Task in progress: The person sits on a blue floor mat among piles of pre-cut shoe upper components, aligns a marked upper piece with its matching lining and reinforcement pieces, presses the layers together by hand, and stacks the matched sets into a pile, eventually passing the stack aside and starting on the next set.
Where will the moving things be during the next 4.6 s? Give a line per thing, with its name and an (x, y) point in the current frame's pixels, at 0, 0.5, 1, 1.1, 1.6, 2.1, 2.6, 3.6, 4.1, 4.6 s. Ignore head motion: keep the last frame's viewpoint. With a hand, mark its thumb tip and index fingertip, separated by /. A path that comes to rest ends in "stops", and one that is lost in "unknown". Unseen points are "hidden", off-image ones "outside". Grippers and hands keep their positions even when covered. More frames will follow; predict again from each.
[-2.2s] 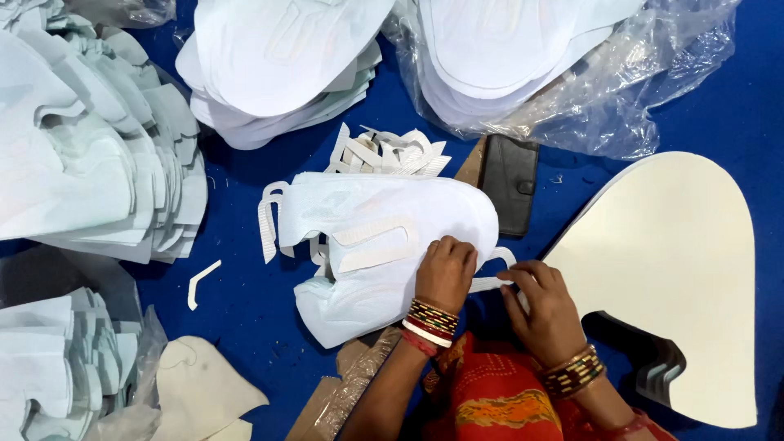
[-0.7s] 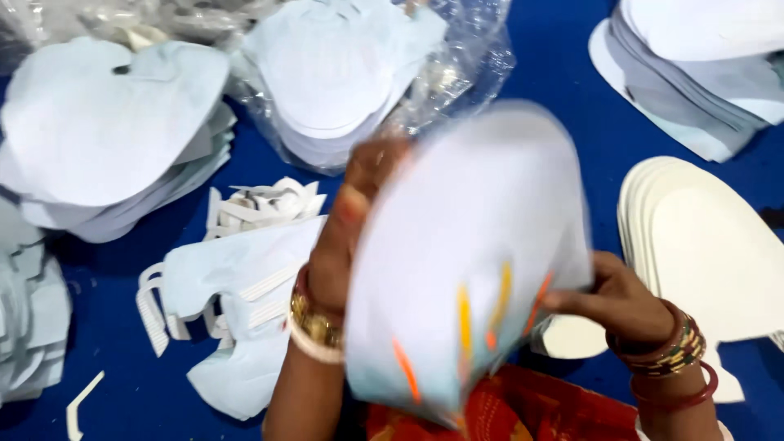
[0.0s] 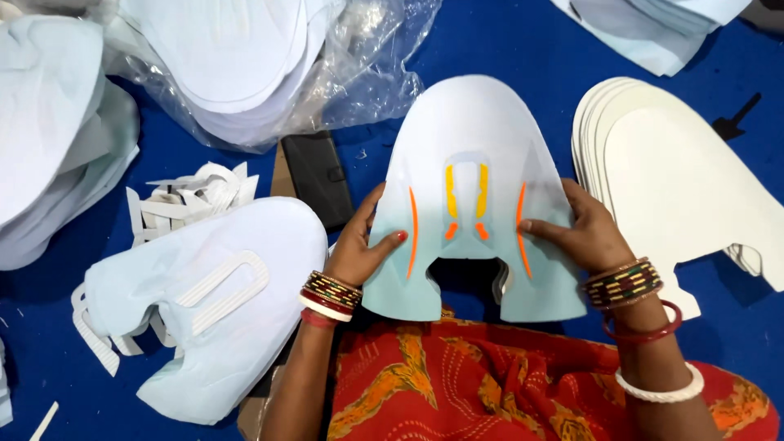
white and teal shoe upper with orange marks: (470, 200) (469, 196) (469, 196) (470, 197) (464, 192) (463, 187) stops
left hand: (406, 238)/(385, 185) (410, 235)/(387, 185) (411, 233)/(388, 183) (413, 233)/(390, 183) (468, 274)/(503, 228) (475, 280)/(510, 240) (511, 293)/(516, 238) (396, 253)/(372, 229) (469, 247)/(460, 215) (455, 204)/(418, 156)
right hand: (522, 232)/(553, 184) (522, 220)/(538, 187) (520, 220)/(549, 185) (520, 219)/(544, 186) (532, 257)/(555, 198) (535, 271)/(533, 248) (529, 276)/(541, 270) (461, 216)/(471, 174) (450, 219)/(455, 178) (475, 213)/(480, 174)

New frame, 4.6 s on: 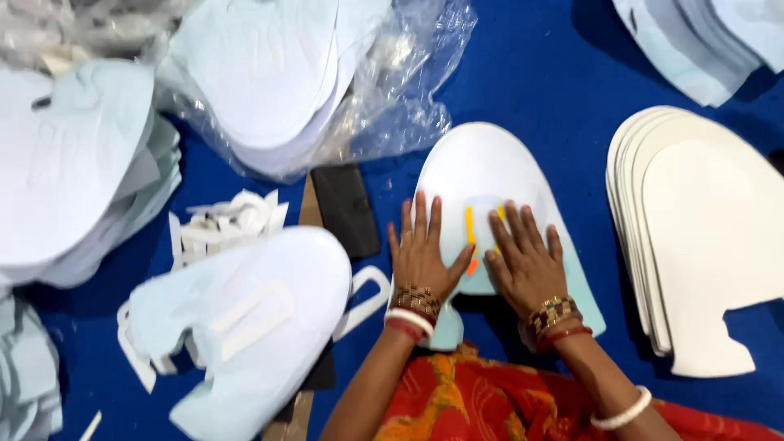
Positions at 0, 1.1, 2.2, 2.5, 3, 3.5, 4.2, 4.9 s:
white and teal shoe upper with orange marks: (245, 321) (245, 321) (245, 321) (245, 321) (245, 321) (245, 321) (200, 366) outside
cream shoe-shaped lining sheet: (710, 233) (710, 233) (501, 212) (472, 248) stops
left hand: (472, 245)/(434, 197) (481, 241)/(418, 182) (416, 290)/(404, 263) (418, 304)/(384, 267) (346, 327)/(322, 305) (350, 282)/(339, 276) (133, 404)/(129, 401) outside
right hand: (494, 255)/(498, 215) (532, 206)/(548, 188) (631, 248)/(624, 238) (562, 261)/(572, 247) (462, 265)/(466, 220) (408, 280)/(409, 252) (310, 377)/(304, 315) (382, 417)/(332, 257)

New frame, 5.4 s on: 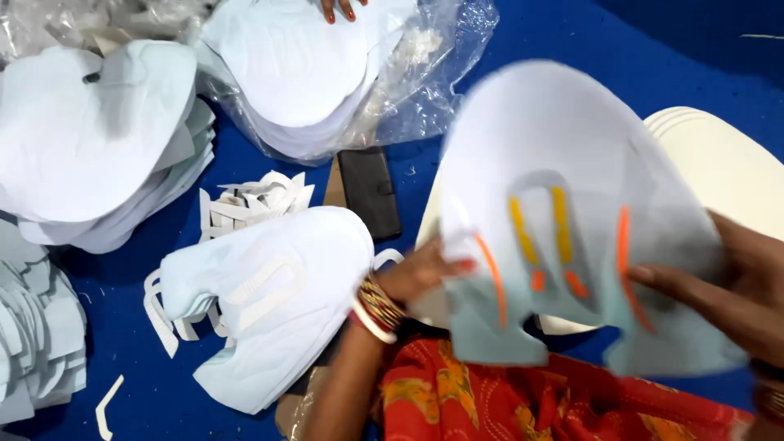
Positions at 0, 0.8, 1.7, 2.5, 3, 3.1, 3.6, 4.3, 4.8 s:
white and teal shoe upper with orange marks: (557, 227) (503, 206) (500, 203) (505, 200) (511, 201) stops
left hand: (467, 267)/(474, 237) (451, 248)/(434, 221) (454, 248)/(433, 227) (456, 244)/(431, 224) (463, 264)/(418, 199) (461, 286)/(419, 206) (454, 285)/(449, 261) (500, 249)/(497, 206) (501, 235)/(476, 180)
right hand: (638, 279)/(652, 232) (556, 238)/(587, 206) (549, 235)/(574, 204) (568, 287)/(562, 275) (567, 296)/(586, 273) (569, 311)/(595, 271) (522, 256)/(534, 208) (502, 255)/(498, 211) (494, 222)/(485, 181)

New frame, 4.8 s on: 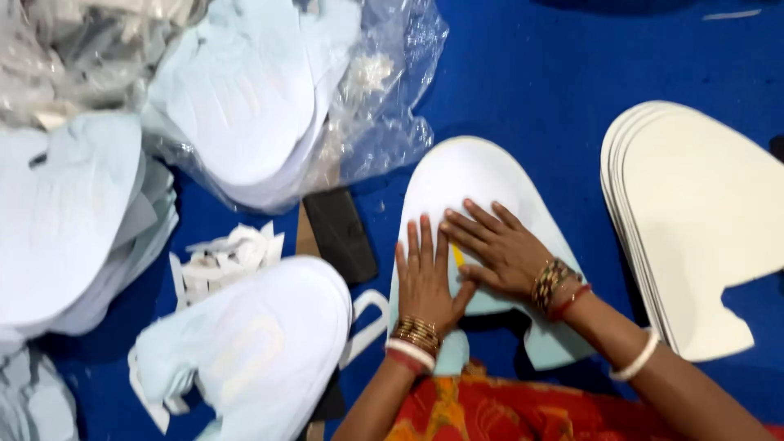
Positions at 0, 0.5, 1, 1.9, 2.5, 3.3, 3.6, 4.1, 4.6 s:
cream shoe-shaped lining sheet: (701, 214) (701, 214) (701, 214) outside (476, 243) (485, 247) (462, 264) stops
left hand: (475, 273)/(441, 217) (480, 268)/(443, 216) (466, 278)/(407, 218) (533, 372)/(528, 298) (398, 265)/(379, 239) (473, 332)/(395, 247) (337, 312)/(321, 304) (325, 323)/(316, 324) (331, 325)/(325, 323)
right hand: (464, 262)/(450, 218) (441, 186)/(440, 135) (529, 144)/(543, 129) outside (556, 282)/(584, 257) (529, 330)/(591, 236) (382, 348)/(376, 313) (349, 356)/(337, 315) (353, 360)/(337, 318)

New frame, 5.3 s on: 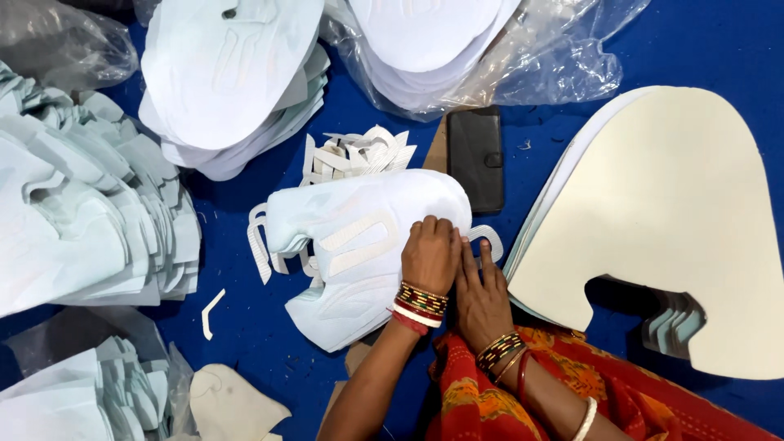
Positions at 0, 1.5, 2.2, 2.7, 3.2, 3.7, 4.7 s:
white and teal shoe upper with orange marks: (365, 247) (210, 389) (722, 226) (667, 226) (667, 221) (666, 222) (687, 206)
left hand: (458, 229)/(448, 231) (63, 436)/(103, 423) (558, 265)/(567, 245) (567, 242)/(560, 214) (581, 252)/(563, 219) (583, 249)/(562, 216) (626, 272)/(654, 243)
right hand: (465, 291)/(461, 251) (371, 266)/(364, 151) (765, 296)/outside (709, 281)/(730, 245) (707, 278)/(730, 242) (703, 276)/(732, 245) (701, 272)/(745, 230)

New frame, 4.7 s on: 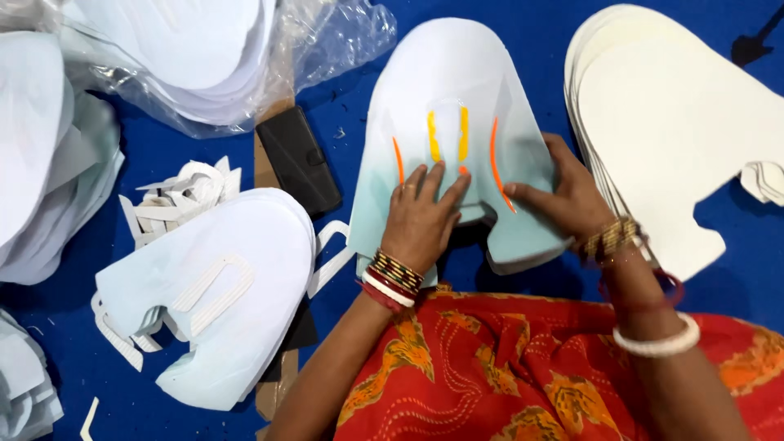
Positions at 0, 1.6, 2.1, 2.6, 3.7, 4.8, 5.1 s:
white and teal shoe upper with orange marks: (451, 141) hidden hidden hidden (439, 165) stops
left hand: (456, 214)/(463, 178) (484, 191)/(490, 145) (504, 243)/(518, 200) (376, 194)/(405, 166) (393, 222)/(376, 197) stops

